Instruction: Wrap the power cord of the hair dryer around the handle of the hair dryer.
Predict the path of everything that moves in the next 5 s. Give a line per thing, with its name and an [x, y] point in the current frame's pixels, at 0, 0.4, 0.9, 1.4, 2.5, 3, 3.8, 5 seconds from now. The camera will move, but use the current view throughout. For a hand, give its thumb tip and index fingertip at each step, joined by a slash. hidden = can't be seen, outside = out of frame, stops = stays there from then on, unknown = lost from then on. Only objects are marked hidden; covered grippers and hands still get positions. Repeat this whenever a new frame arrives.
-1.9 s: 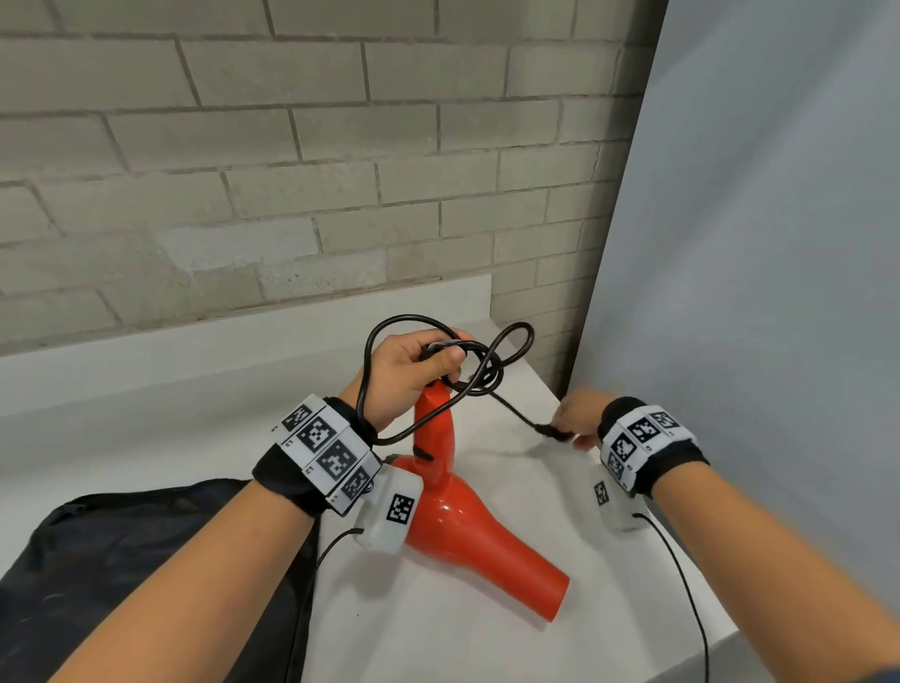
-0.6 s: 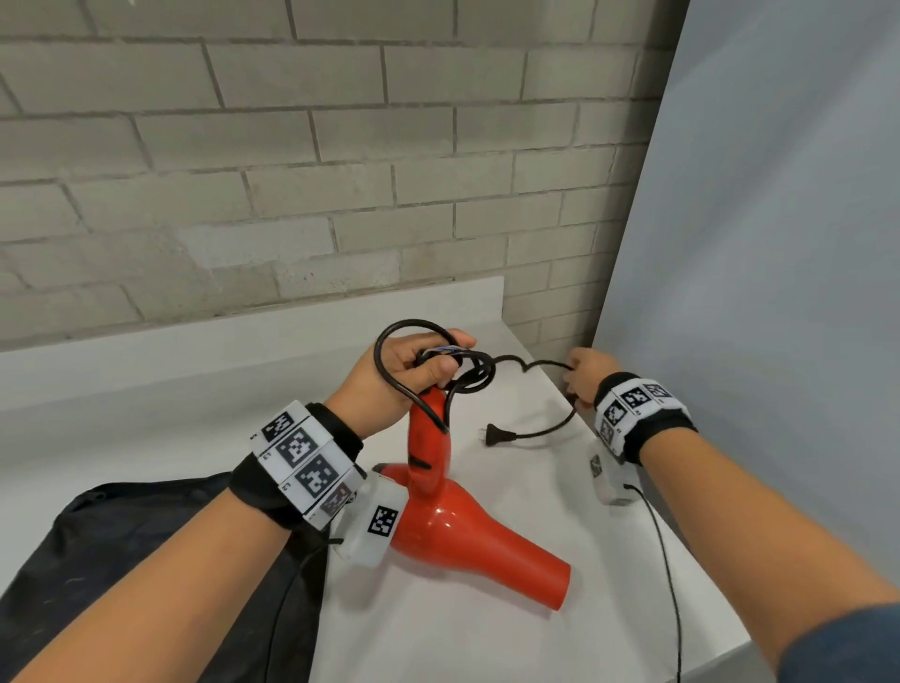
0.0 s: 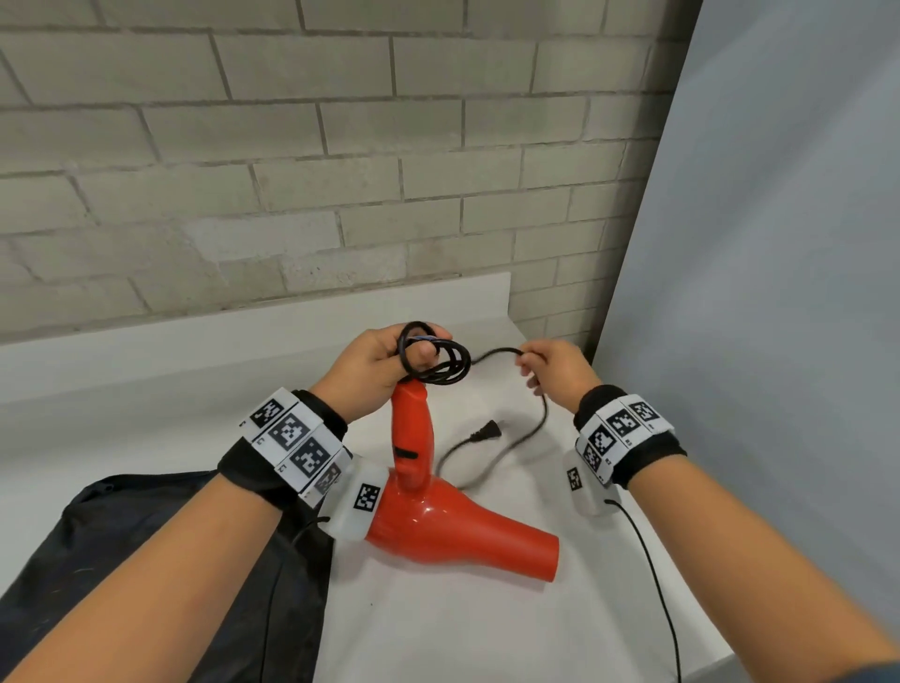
red hair dryer with black power cord: [432, 515] [438, 517] [440, 519] [434, 520] [441, 525] [436, 522] [442, 516] [461, 511]
left hand: [441, 339]/[453, 337] [471, 338]/[471, 332] [457, 340]/[470, 328] [449, 334]/[474, 317] [464, 347]/[465, 336] [444, 346]/[455, 325] [454, 348]/[457, 302] [453, 335]/[443, 304]
right hand: [524, 355]/[512, 365] [463, 383]/[441, 359] [516, 325]/[498, 326] [505, 337]/[496, 344] [541, 360]/[531, 405] [560, 489]/[553, 452] [569, 462]/[556, 448] [532, 366]/[504, 362]

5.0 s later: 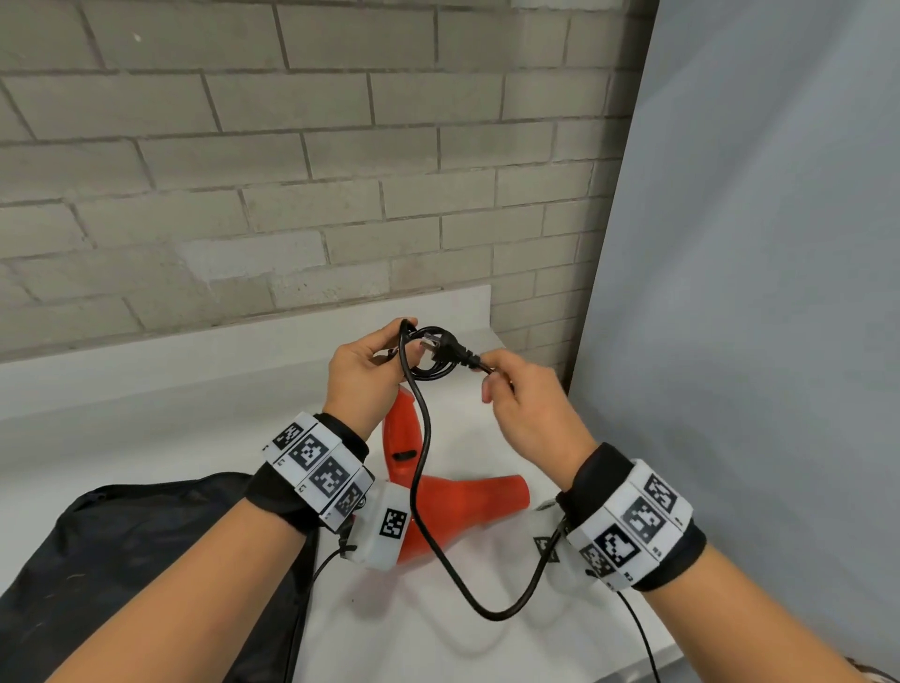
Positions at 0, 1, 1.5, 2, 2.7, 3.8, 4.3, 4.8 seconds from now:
red hair dryer with black power cord: [430, 504] [435, 508] [435, 512] [441, 514] [445, 521] [440, 519] stops
left hand: [422, 342]/[414, 314] [441, 348]/[442, 312] [439, 349]/[442, 316] [451, 354]/[462, 328] [459, 360]/[468, 332] [441, 355]/[453, 342] [426, 354]/[443, 341] [435, 350]/[452, 319]
right hand: [494, 368]/[469, 365] [453, 358]/[480, 402] [459, 371]/[493, 401] [466, 367]/[489, 375] [464, 363]/[487, 368] [556, 419]/[544, 414] [506, 360]/[494, 361] [450, 386]/[431, 375]

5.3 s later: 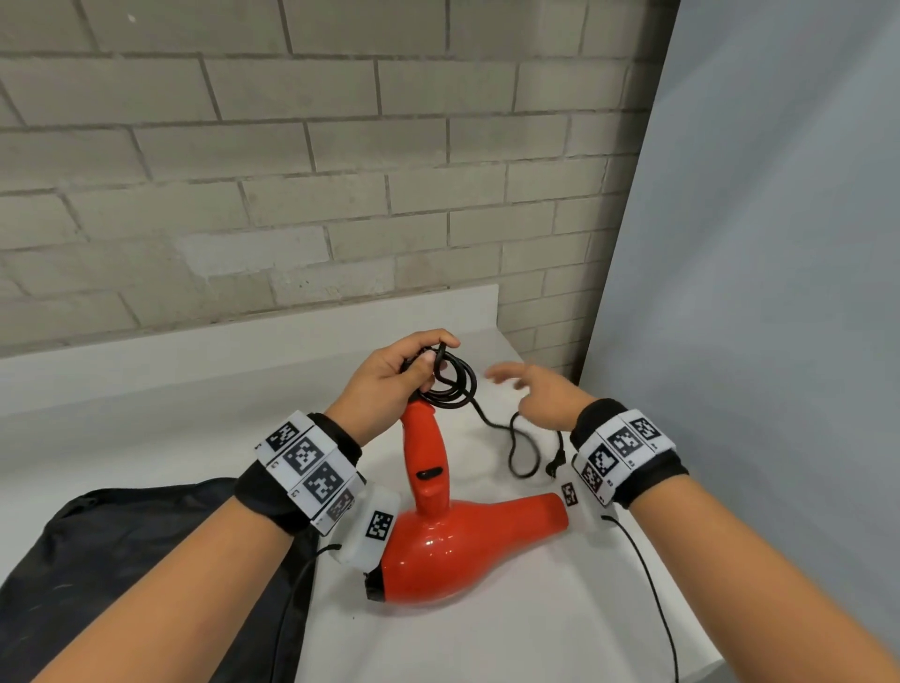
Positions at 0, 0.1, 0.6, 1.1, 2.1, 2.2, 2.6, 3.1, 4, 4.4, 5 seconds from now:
red hair dryer with black power cord: [443, 534] [444, 534] [444, 541] [440, 542] [449, 542] [450, 541] [455, 546] [456, 554] [459, 552] [464, 551] [460, 542]
left hand: [434, 352]/[460, 343] [435, 350]/[464, 337] [458, 348]/[470, 354] [432, 357]/[452, 349] [441, 351]/[452, 331] [439, 350]/[450, 331] [444, 351]/[455, 330] [449, 359]/[466, 335] [453, 359]/[472, 333] [451, 358]/[466, 328] [437, 351]/[465, 343]
right hand: [531, 402]/[487, 376] [489, 417]/[446, 383] [473, 324]/[466, 332] [483, 352]/[474, 323] [559, 409]/[560, 399] [549, 388]/[559, 376] [474, 376]/[489, 359] [464, 370]/[484, 374] [450, 369]/[470, 358] [496, 398]/[474, 377] [536, 391]/[508, 390]

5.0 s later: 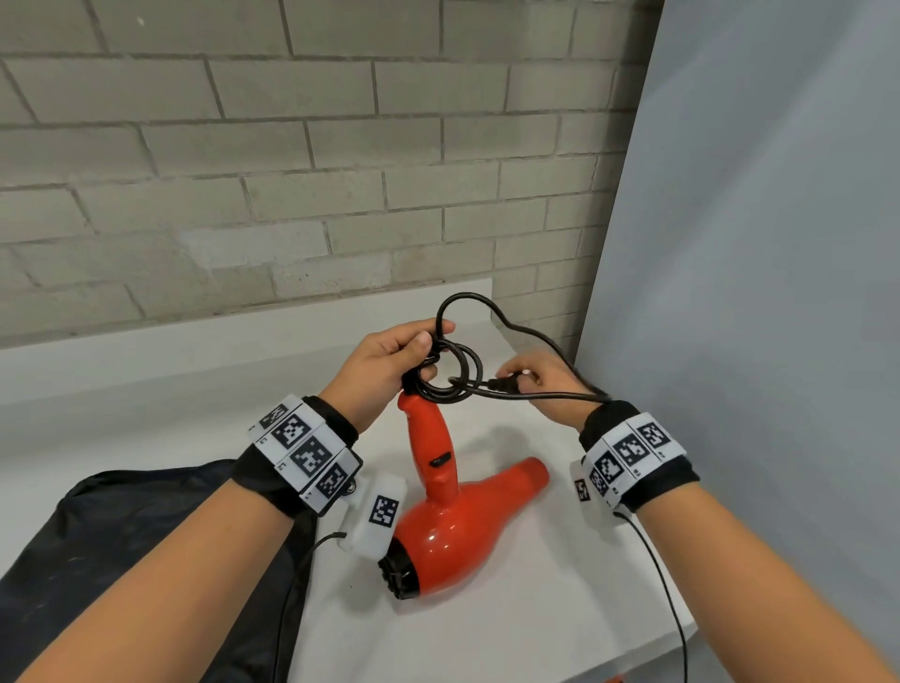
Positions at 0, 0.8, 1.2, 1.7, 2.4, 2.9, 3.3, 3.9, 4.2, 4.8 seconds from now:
red hair dryer with black power cord: [450, 513] [421, 455] stops
left hand: [429, 333]/[454, 326] [414, 304]/[437, 289] [410, 309]/[435, 305] [420, 315]/[434, 330] [428, 320]/[442, 313] [427, 334]/[443, 319] [430, 325]/[448, 320] [428, 320]/[443, 308] [430, 325]/[441, 313] [436, 315]/[450, 307]
right hand: [523, 375]/[497, 374] [447, 373]/[438, 366] [474, 412]/[465, 384] [459, 359]/[445, 366] [439, 341]/[440, 341] [444, 330]/[450, 337] [455, 314]/[447, 319] [515, 469]/[545, 457] [561, 462]/[562, 447] [460, 348]/[473, 331]

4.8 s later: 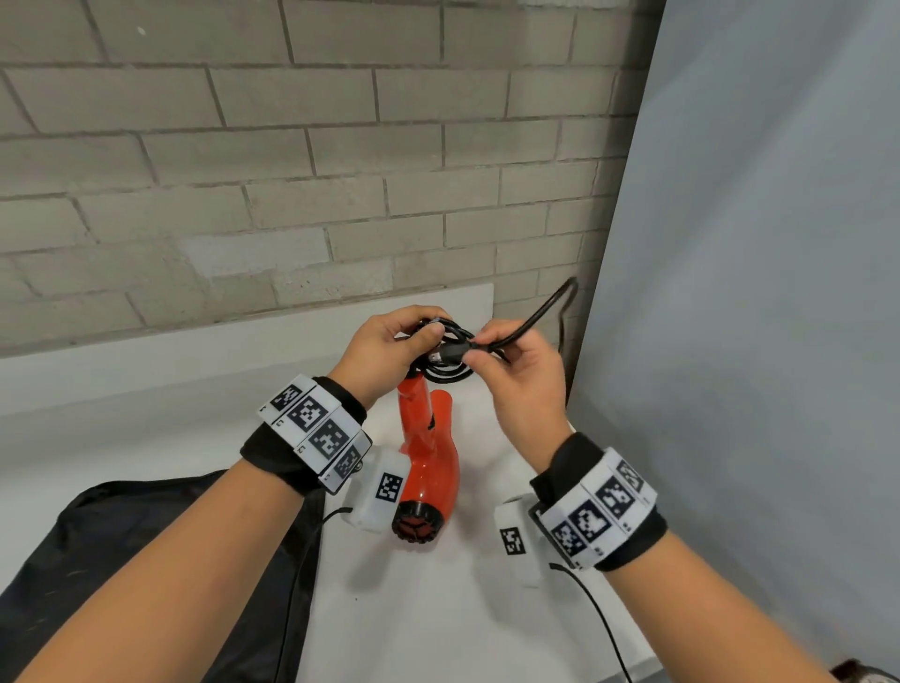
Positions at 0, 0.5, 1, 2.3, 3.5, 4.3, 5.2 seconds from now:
left hand: [441, 324]/[454, 316] [443, 319]/[458, 312] [448, 343]/[460, 302] [460, 338]/[471, 307] [433, 323]/[441, 304] [431, 336]/[454, 320] [427, 337]/[450, 332]
right hand: [465, 357]/[479, 341] [463, 356]/[469, 352] [463, 346]/[471, 341] [471, 338]/[488, 332] [444, 454]/[419, 424] [488, 385]/[481, 377] [476, 406]/[469, 411]

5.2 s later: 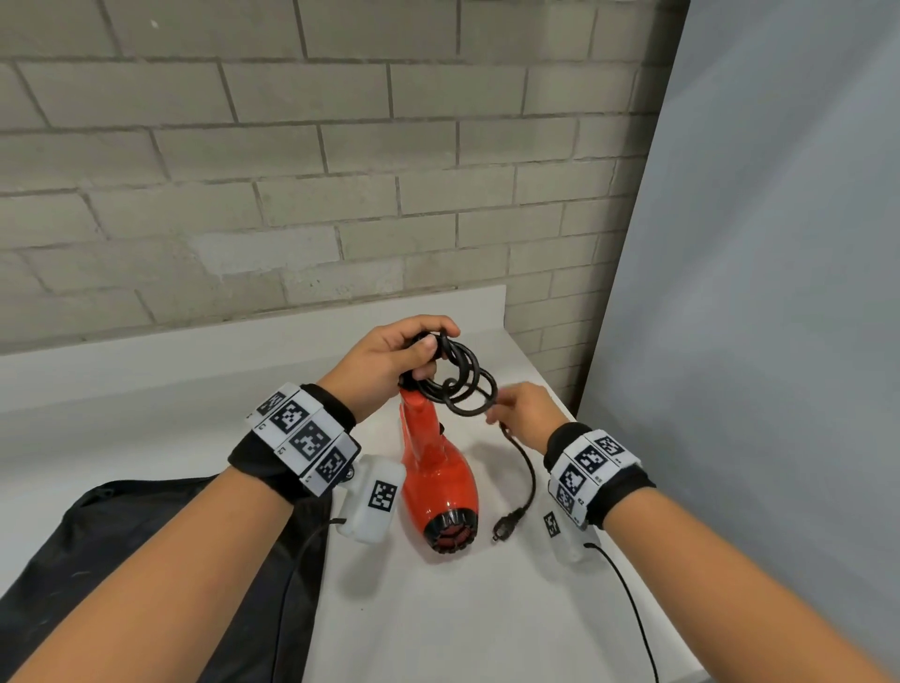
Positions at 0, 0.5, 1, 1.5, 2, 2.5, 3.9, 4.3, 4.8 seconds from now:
left hand: [441, 342]/[465, 336] [439, 344]/[450, 346] [433, 329]/[444, 330] [442, 328]/[465, 319] [436, 328]/[443, 328] [454, 338]/[460, 323] [438, 316]/[450, 311] [440, 314]/[457, 312] [459, 325]/[478, 317]
right hand: [489, 412]/[481, 417] [507, 413]/[506, 415] [459, 378]/[438, 370] [447, 339]/[463, 348] [452, 348]/[454, 370] [471, 303]/[460, 311] [510, 348]/[531, 334] [464, 360]/[472, 367] [471, 359]/[465, 365]

